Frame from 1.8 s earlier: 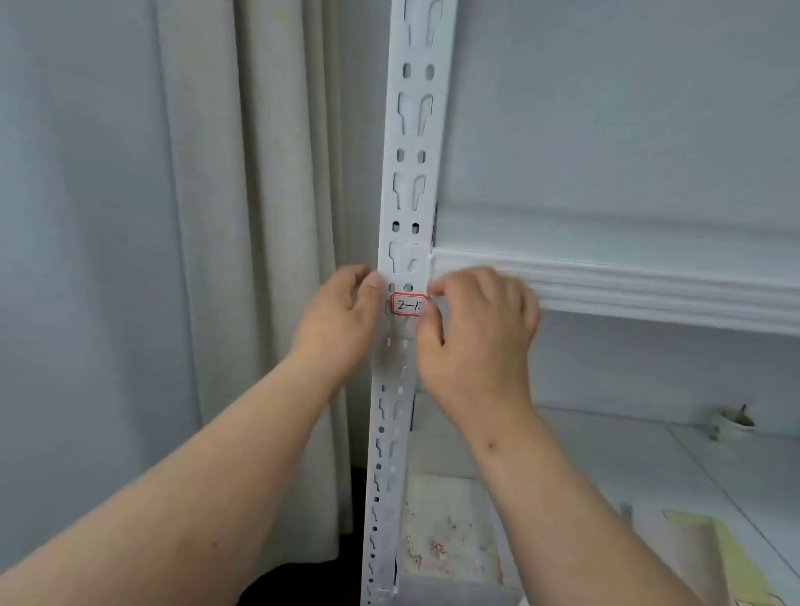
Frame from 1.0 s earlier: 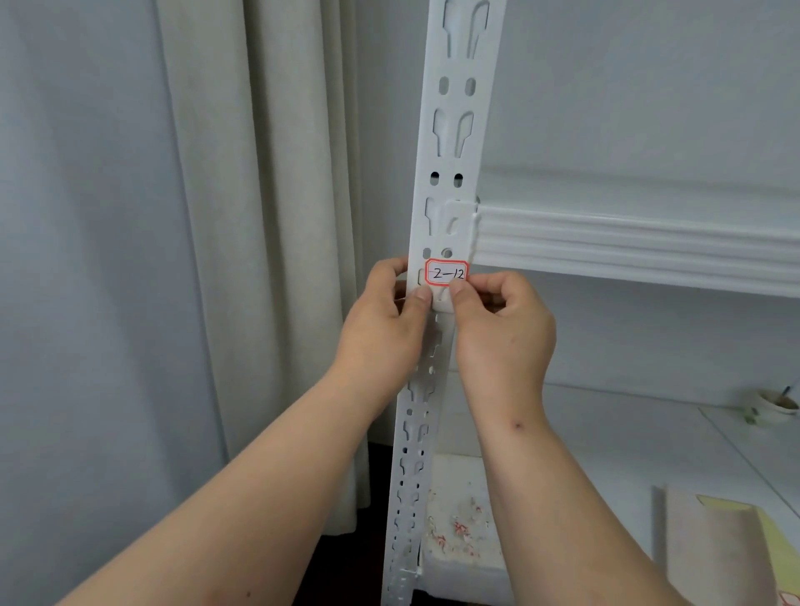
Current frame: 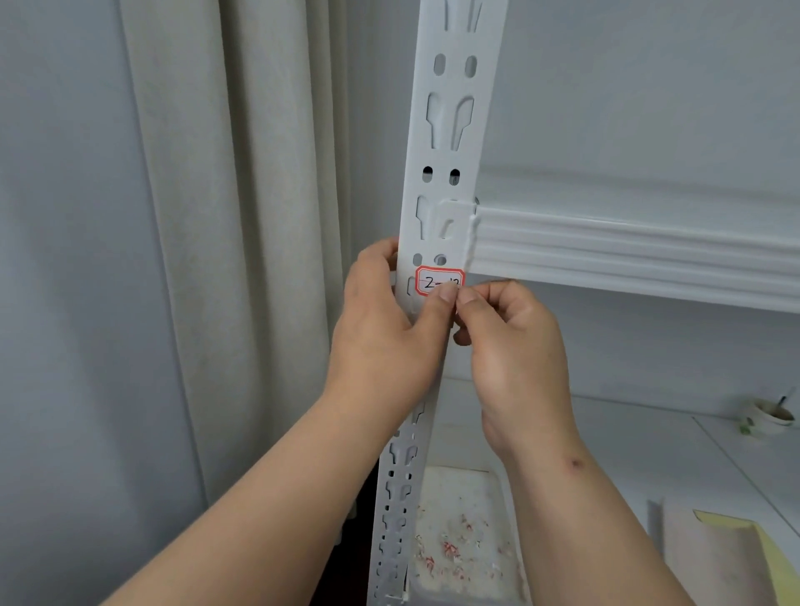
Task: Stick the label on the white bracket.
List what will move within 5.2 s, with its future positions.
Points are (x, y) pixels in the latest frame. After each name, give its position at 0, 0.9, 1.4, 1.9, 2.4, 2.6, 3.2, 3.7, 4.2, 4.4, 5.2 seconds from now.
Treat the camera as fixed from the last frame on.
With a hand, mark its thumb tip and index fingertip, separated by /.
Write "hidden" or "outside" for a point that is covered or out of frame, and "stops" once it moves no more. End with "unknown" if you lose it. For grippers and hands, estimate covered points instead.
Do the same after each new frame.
left hand: (452, 282)/(417, 243) (450, 287)/(414, 226) (449, 280)/(418, 229) (446, 280)/(385, 220) (444, 281)/(381, 221) (443, 282)/(384, 222) (442, 280)/(384, 225) (445, 280)/(390, 225) (422, 278)/(413, 268) (414, 277)/(415, 267) (417, 274)/(421, 275)
right hand: (463, 288)/(456, 304) (465, 284)/(460, 297) (465, 278)/(457, 298) (471, 281)/(473, 301) (465, 271)/(456, 285) (466, 270)/(457, 289) (458, 268)/(462, 272) (467, 270)/(463, 279) (441, 278)/(448, 277) (449, 287)/(453, 284) (457, 287)/(454, 293)

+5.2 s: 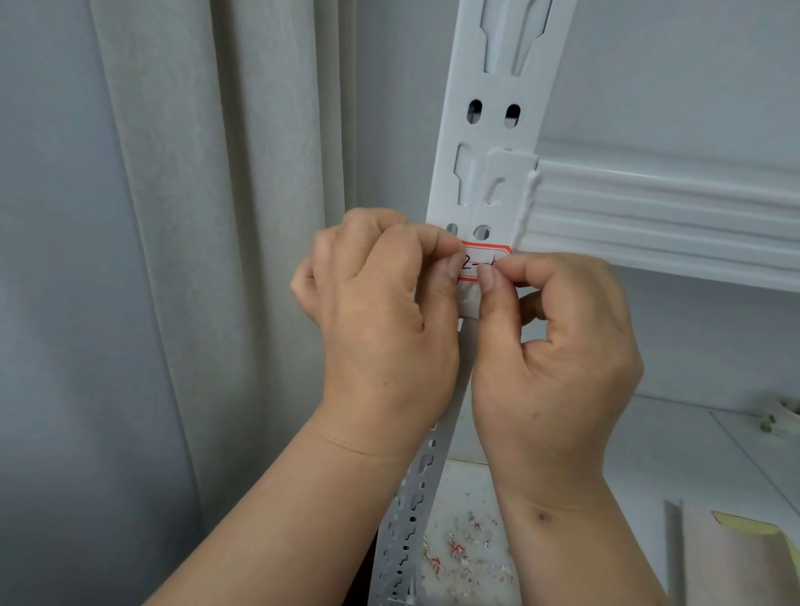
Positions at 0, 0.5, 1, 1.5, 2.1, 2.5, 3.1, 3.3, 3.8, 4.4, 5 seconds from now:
left hand: (448, 251)/(452, 252) (447, 239)/(447, 244) (434, 231)/(438, 252) (445, 234)/(446, 241) (431, 240)/(441, 244) (445, 231)/(443, 244) (427, 242)/(434, 252) (440, 247)/(440, 249) (446, 224)/(441, 245) (441, 244)/(438, 245) (452, 254)/(452, 251)
right hand: (500, 268)/(496, 276) (502, 257)/(491, 267) (503, 273)/(486, 289) (498, 265)/(491, 264) (496, 282)/(489, 267) (503, 289)/(493, 261) (509, 291)/(498, 265) (501, 297)/(495, 255) (501, 310)/(495, 251) (503, 280)/(500, 273) (511, 247)/(509, 262)

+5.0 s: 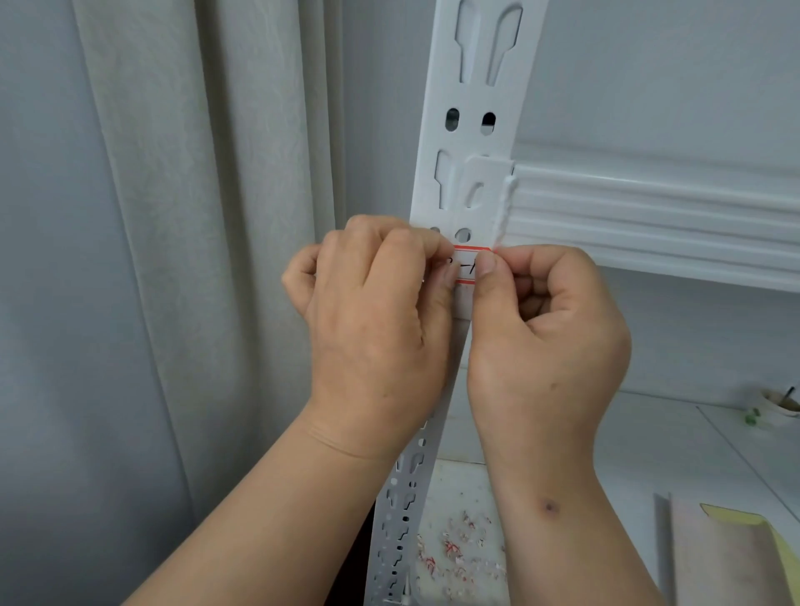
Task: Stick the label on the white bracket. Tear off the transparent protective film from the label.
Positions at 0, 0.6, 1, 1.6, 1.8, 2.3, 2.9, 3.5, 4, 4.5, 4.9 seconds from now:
thin red and white strip of label film: hidden hidden (483, 248) (485, 244) (499, 244) (481, 242) (487, 266) (470, 312) (469, 368) (473, 365) (453, 371)
left hand: (436, 256)/(436, 253) (436, 274)/(438, 260) (446, 276)/(440, 243) (463, 254)/(391, 187) (466, 255)/(394, 191) (465, 252)/(393, 191) (444, 270)/(394, 216) (468, 315)/(478, 309) (442, 345)/(457, 330) (459, 353)/(468, 331) (436, 350)/(476, 336)
right hand: (492, 248)/(491, 262) (493, 267)/(488, 278) (495, 252)/(494, 255) (485, 250)/(485, 258) (497, 253)/(503, 258) (482, 245)/(480, 258) (487, 273)/(484, 291) (472, 330)/(455, 356) (468, 368)/(466, 371) (465, 379)/(453, 346) (457, 373)/(446, 364)

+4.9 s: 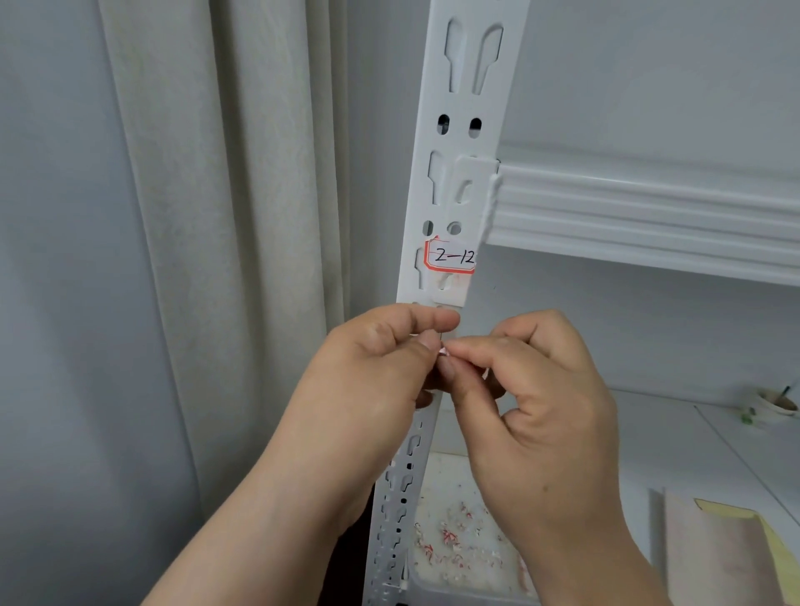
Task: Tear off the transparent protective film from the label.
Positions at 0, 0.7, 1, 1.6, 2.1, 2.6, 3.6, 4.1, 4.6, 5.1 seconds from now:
thin red and white strip of label film: (444, 351) (476, 284) (461, 268) (447, 270) (449, 272) (446, 273) (445, 277) stops
left hand: (430, 334)/(465, 320) (428, 239)/(412, 223) (434, 226)/(402, 224) (430, 241)/(413, 224) (431, 229)/(407, 238) (433, 240)/(414, 233) (435, 242)/(413, 232) (433, 243)/(413, 231) (427, 252)/(412, 239) (430, 244)/(411, 235)
right hand: (447, 351)/(437, 344) (480, 291)/(466, 301) (458, 269)/(455, 275) (451, 276)/(443, 272) (455, 275)/(443, 274) (451, 281)/(444, 277) (449, 285)/(441, 277) (447, 289)/(441, 282) stops

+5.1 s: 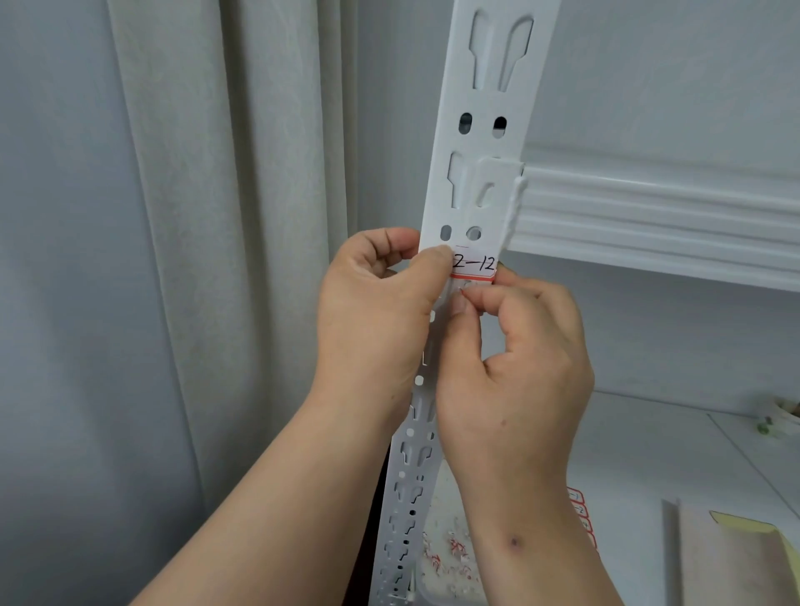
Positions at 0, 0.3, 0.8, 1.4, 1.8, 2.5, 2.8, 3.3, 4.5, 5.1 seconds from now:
thin red and white strip of label film: (460, 289) (458, 290) (456, 293) (455, 297) (456, 299) (456, 299) (455, 298) (459, 298) (456, 333) (492, 353)
left hand: (448, 249)/(426, 239) (448, 256)/(433, 239) (453, 246)/(426, 251) (448, 253)/(441, 238) (449, 260)/(431, 231) (431, 243)/(440, 242) (423, 243)/(428, 244) (436, 256)/(434, 233) (444, 346)/(469, 344) (462, 359)/(471, 357)
right hand: (466, 299)/(459, 292) (464, 302)/(456, 294) (463, 302)/(453, 299) (461, 306)/(451, 306) (460, 304)/(451, 308) (463, 307)/(454, 307) (463, 309)/(454, 306) (467, 308)/(456, 307) (456, 346)/(435, 345) (502, 356)/(484, 379)

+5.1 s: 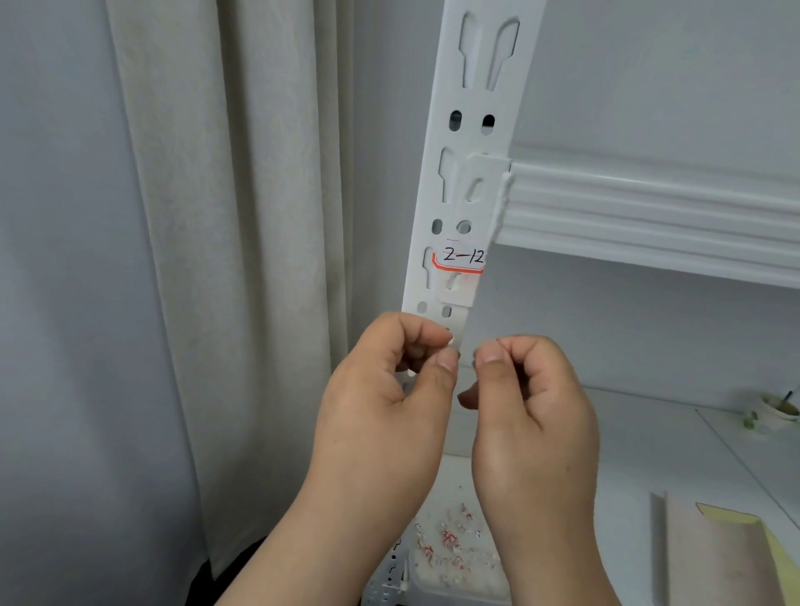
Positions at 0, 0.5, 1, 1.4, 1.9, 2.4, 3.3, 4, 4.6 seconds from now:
thin red and white strip of label film: (481, 342) (469, 339) (474, 337) (472, 332) (504, 304) (473, 319) (481, 356) (488, 398) (508, 411)
left hand: (453, 349)/(461, 346) (457, 365)/(482, 365) (459, 338)/(484, 342) (463, 325)/(480, 351) (461, 292)/(429, 315) (433, 290)/(440, 279) (473, 354)/(475, 370) (478, 406)/(501, 418) (512, 411)/(511, 433)
right hand: (490, 345)/(474, 367) (471, 338)/(452, 367) (480, 333)/(469, 351) (474, 322)/(473, 352) (508, 307)/(473, 342) (472, 324)/(459, 328) (466, 367)/(456, 367) (492, 396)/(482, 395) (511, 412)/(499, 425)

